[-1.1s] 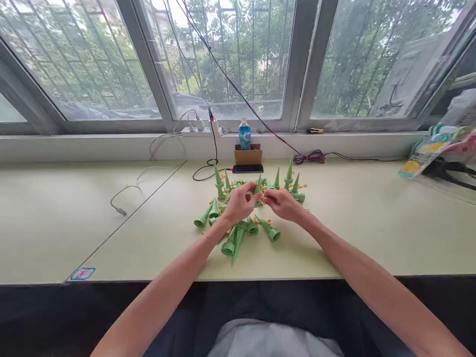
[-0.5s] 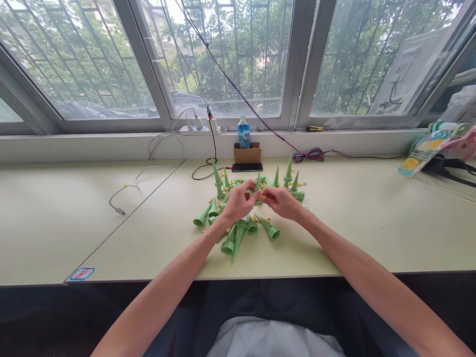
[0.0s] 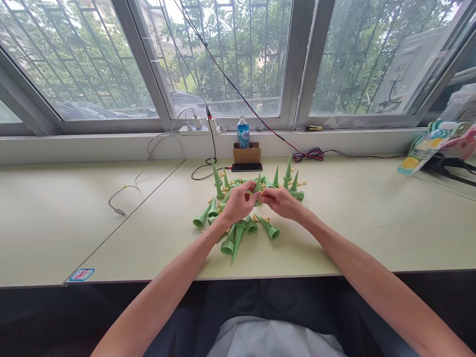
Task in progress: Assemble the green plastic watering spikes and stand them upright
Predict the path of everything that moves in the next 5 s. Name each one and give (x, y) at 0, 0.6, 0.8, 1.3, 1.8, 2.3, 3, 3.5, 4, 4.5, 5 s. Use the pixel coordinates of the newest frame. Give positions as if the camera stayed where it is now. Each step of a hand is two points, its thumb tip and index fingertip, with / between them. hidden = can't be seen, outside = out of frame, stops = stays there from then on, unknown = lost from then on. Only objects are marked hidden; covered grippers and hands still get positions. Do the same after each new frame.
green plastic watering spike: (257, 185) (257, 186) (259, 187) (264, 191) (272, 194) (272, 195) (268, 199) stops
left hand: (260, 193)/(255, 193) (261, 192)/(257, 190) (262, 194)/(260, 193) (264, 196)/(262, 196) (262, 194)/(261, 196) (263, 195)/(262, 197) (262, 196)/(261, 199) (262, 196)/(262, 199) (263, 196)/(263, 200) (264, 195)/(264, 199) (259, 197)/(259, 203)
right hand: (262, 198)/(268, 205) (260, 198)/(260, 194) (262, 192)/(263, 188) (266, 186)/(269, 191) (275, 179)/(279, 188) (273, 183)/(278, 191) (268, 187)/(272, 194) (267, 190)/(269, 191) (267, 191)/(269, 192) (268, 186)/(269, 187) (276, 177)/(276, 187)

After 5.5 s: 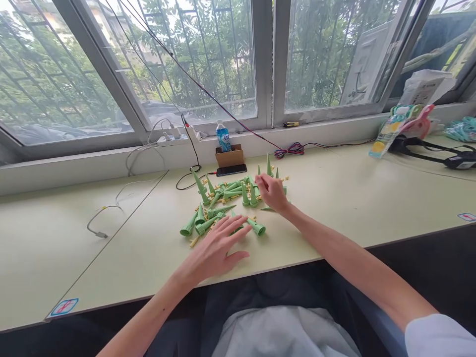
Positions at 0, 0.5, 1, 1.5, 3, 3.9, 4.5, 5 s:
left hand: (247, 253)/(255, 229) (249, 234)/(255, 216) (264, 236)/(266, 231) (267, 233)/(267, 228) (257, 222)/(261, 225) stops
right hand: (256, 177)/(258, 189) (266, 170)/(264, 182) (289, 171)/(285, 170) (289, 181)/(283, 179) (267, 193)/(266, 195) (267, 194)/(267, 193) (267, 195)/(269, 193) (272, 195)/(272, 193)

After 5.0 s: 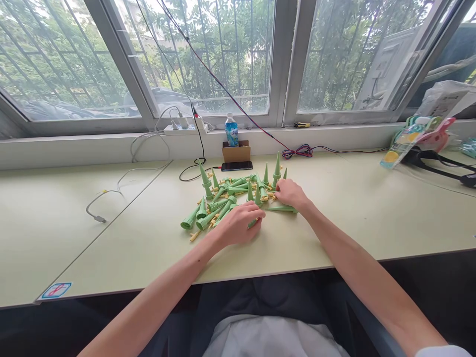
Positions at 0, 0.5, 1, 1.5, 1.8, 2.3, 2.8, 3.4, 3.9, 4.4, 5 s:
green plastic watering spike: hidden hidden hidden hidden hidden (275, 197) (258, 190) (255, 192) (260, 196) stops
left hand: (259, 219)/(264, 223) (270, 223)/(271, 215) (266, 215)/(269, 211) (265, 211)/(267, 212) (264, 209)/(266, 216) (262, 207)/(262, 219) (261, 201)/(256, 202) (261, 197)/(249, 204) (265, 203)/(251, 209) stops
right hand: (277, 195)/(277, 193) (279, 195)/(279, 194) (276, 189)/(277, 192) (271, 188)/(274, 192) (269, 188)/(273, 193) (270, 181)/(273, 187) (257, 183)/(264, 191) (269, 179)/(271, 186) (269, 193)/(270, 195) stops

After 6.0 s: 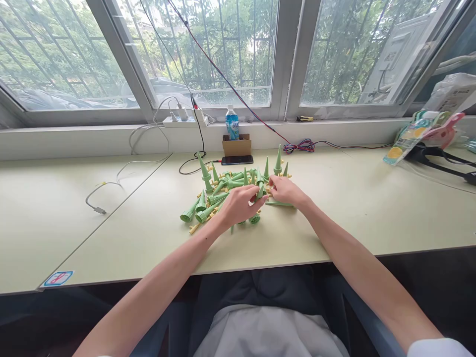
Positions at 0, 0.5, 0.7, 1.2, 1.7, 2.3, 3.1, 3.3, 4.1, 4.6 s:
green plastic watering spike: (260, 190) (260, 191) (259, 190) (251, 182) (248, 182) stops
small yellow plastic valve: hidden hidden hidden hidden (269, 189) (261, 180) (256, 170) (256, 170) (257, 183) (258, 182)
left hand: (266, 198)/(255, 204) (265, 198)/(255, 204) (264, 196)/(255, 203) (260, 185)/(255, 196) (257, 184)/(255, 191) (255, 186)/(256, 189) (255, 189)/(255, 191) (254, 188)/(254, 190) (252, 181)/(251, 181) (252, 181)/(251, 182)
right hand: (273, 190)/(270, 188) (272, 192)/(270, 192) (271, 195)/(269, 195) (273, 197)/(274, 201) (275, 191)/(277, 196) (264, 181)/(265, 186) (257, 170)/(263, 169) (260, 173)/(257, 173) (264, 183)/(258, 185) (264, 184)/(259, 186)

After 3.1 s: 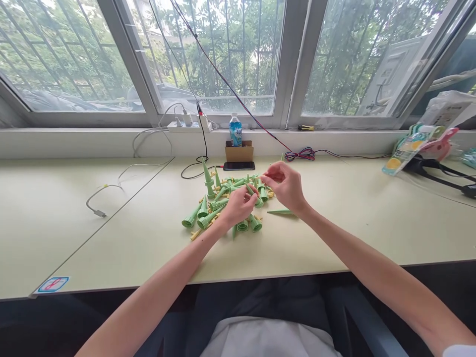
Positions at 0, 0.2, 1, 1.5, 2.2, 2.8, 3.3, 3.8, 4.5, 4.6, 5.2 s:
small yellow plastic valve: (260, 178) (261, 177) (261, 190) (262, 189) (263, 189) (263, 194) (261, 195) (262, 198) hidden hidden hidden
left hand: (258, 195)/(259, 198) (257, 195)/(258, 197) (256, 187)/(254, 188) (256, 187)/(255, 188) (259, 188)/(257, 190) (259, 190)/(257, 191) (260, 192)/(259, 193) (262, 195)/(262, 197) stops
right hand: (261, 177)/(267, 177) (264, 180)/(262, 180) (267, 190)/(261, 192) (267, 191)/(263, 193) (267, 190)/(263, 193) (266, 192)/(266, 198) (262, 197)/(263, 198) (264, 198)/(265, 203) (264, 199)/(264, 205) (264, 199)/(264, 205) (265, 195)/(266, 203)

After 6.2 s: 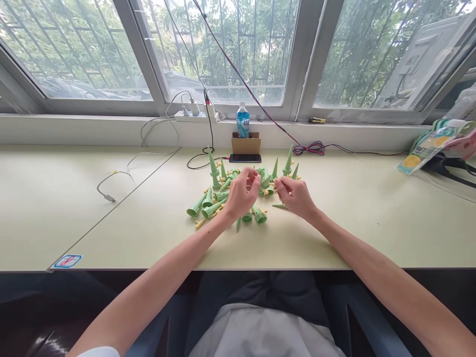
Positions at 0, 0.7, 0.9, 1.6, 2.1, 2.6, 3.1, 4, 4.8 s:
green plastic watering spike: (266, 187) (267, 199) (265, 197) (264, 188) (265, 185) (266, 184) (267, 179) (265, 186) (266, 189)
left hand: (261, 178)/(259, 180) (270, 185)/(264, 180) (270, 188)/(266, 181) (260, 171)/(262, 180) (263, 174)/(264, 182) (272, 191)/(267, 178) (271, 191)/(267, 173) (264, 178)/(264, 191) (268, 182)/(265, 183)

